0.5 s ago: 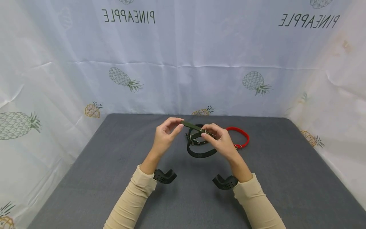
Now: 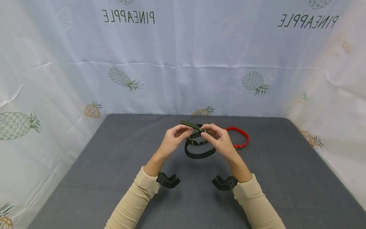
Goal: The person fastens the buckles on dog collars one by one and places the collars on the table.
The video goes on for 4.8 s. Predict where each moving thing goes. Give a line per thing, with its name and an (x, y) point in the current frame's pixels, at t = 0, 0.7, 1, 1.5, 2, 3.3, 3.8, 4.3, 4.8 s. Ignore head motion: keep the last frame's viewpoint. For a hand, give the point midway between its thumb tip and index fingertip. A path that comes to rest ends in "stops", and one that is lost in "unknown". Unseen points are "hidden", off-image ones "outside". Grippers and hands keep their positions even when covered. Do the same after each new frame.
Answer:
left hand: (192, 131) (197, 138) stops

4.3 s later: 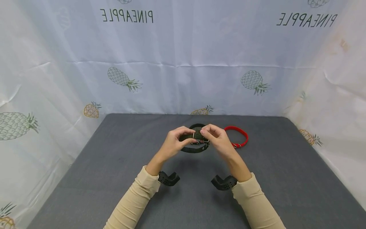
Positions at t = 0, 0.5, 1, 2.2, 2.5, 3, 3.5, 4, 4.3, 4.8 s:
olive green dog collar: (194, 141) (194, 142) (194, 142) (195, 143) (194, 143) (190, 137) (190, 134) (179, 132) (172, 132) (169, 132)
left hand: (196, 138) (196, 139) (196, 140) (198, 141) (196, 138) (188, 129) (181, 125) (168, 119) stops
right hand: (203, 135) (204, 138) (203, 137) (201, 141) (201, 138) (202, 135) (201, 132) (186, 133) (177, 134) (170, 134)

